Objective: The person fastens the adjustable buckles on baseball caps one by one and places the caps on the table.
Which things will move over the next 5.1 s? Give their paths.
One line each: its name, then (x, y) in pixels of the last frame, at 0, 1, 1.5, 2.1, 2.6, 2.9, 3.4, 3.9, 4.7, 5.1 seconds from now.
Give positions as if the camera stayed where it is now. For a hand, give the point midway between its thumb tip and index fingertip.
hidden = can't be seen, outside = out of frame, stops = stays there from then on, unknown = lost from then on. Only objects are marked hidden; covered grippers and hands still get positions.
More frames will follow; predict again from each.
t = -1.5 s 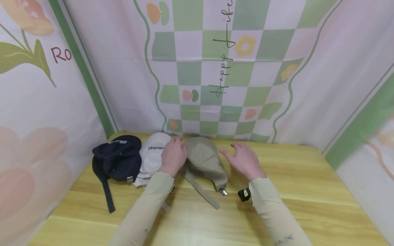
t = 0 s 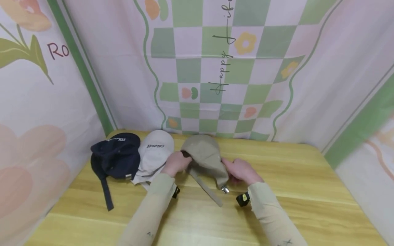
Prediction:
khaki baseball cap: (204, 155) (211, 151) (211, 150) (213, 147) (212, 141) (213, 139) (213, 137) (214, 136) (215, 131) (215, 131)
left hand: (197, 162) (201, 155) (202, 154) (208, 154) (209, 150) (209, 144) (211, 139) stops
right hand: (233, 167) (231, 166) (231, 164) (231, 159) (233, 152) (232, 152) (229, 164) (231, 158) (234, 154) (235, 153)

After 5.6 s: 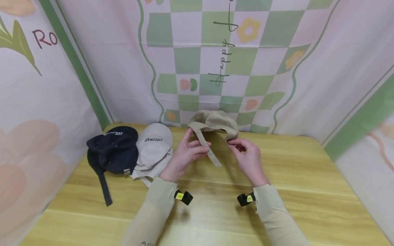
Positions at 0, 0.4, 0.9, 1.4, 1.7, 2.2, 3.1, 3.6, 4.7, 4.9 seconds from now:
khaki baseball cap: (214, 123) (212, 127) (213, 126) (209, 125) (205, 125) (203, 126) (202, 128) stops
left hand: (211, 135) (215, 141) (214, 135) (213, 135) (216, 141) (217, 141) (219, 143) (217, 146) (221, 143) (220, 143)
right hand: (237, 145) (234, 145) (237, 142) (236, 141) (235, 139) (230, 140) (227, 143) stops

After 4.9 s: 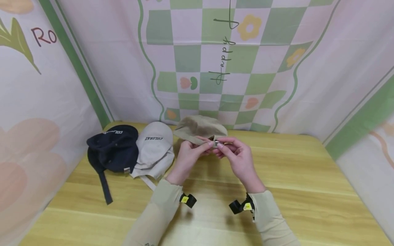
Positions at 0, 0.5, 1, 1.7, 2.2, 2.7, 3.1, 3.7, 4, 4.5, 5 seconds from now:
left hand: (220, 142) (220, 143) (221, 144) (222, 144) (217, 138) (204, 132) stops
right hand: (226, 143) (228, 142) (228, 141) (229, 146) (230, 145) (240, 143) stops

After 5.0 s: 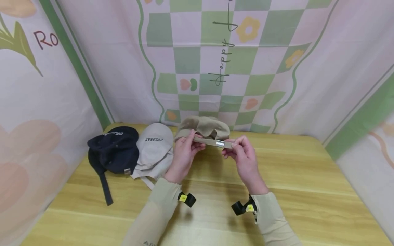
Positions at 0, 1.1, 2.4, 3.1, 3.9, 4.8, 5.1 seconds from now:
left hand: (206, 134) (209, 135) (209, 136) (210, 136) (213, 137) stops
right hand: (242, 145) (236, 146) (236, 147) (235, 147) (226, 148) (230, 146) (230, 147)

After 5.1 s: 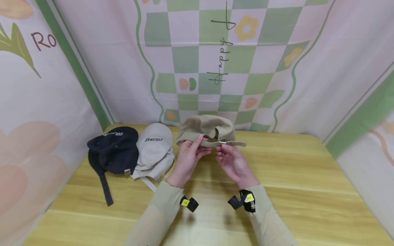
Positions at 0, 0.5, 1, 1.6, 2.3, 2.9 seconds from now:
left hand: (213, 137) (213, 138) (212, 138) (210, 135) (205, 137) (201, 130)
right hand: (229, 146) (228, 147) (231, 145) (230, 141) (232, 141) (238, 141)

